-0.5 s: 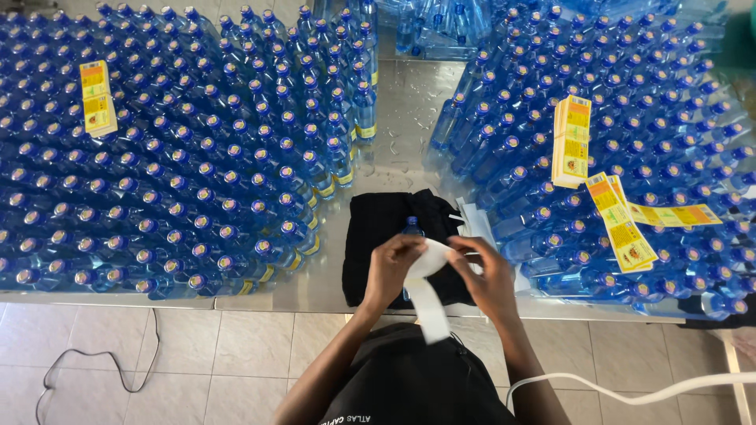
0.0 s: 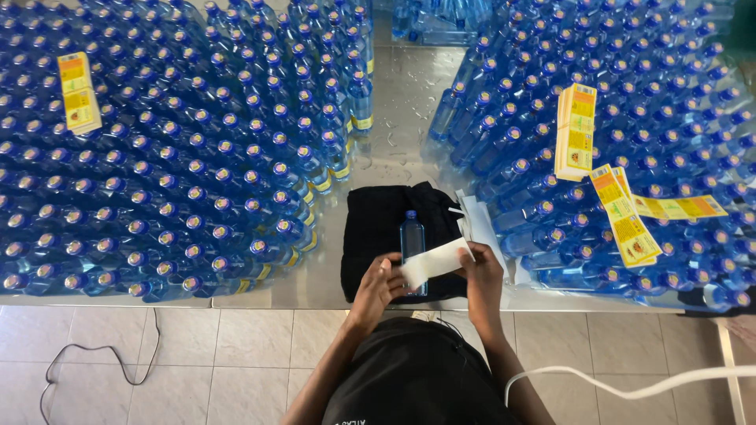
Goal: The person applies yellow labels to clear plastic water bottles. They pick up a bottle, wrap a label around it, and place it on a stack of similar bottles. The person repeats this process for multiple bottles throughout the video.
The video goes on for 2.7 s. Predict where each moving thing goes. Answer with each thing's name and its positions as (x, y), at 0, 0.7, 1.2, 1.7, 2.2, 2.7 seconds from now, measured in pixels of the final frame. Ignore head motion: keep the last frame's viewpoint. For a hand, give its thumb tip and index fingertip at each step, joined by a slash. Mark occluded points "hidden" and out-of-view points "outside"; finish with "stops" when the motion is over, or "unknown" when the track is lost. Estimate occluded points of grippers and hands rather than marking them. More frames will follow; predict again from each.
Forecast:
yellow bottle label: (435, 262) (448, 283) (500, 268) (531, 271) (401, 259) (410, 276)
white label backing strip: hidden hidden (454, 241) (479, 237) hidden hidden
left hand: (384, 264)/(402, 257) (449, 247)/(459, 251) (438, 211)/(445, 215) (462, 215)/(446, 203) (392, 258)/(392, 257) (399, 274)/(397, 275)
right hand: (460, 251)/(460, 247) (457, 262)/(455, 254) (539, 285)/(536, 279) (530, 299)/(527, 285) (441, 285)/(435, 270) (434, 280)/(431, 283)

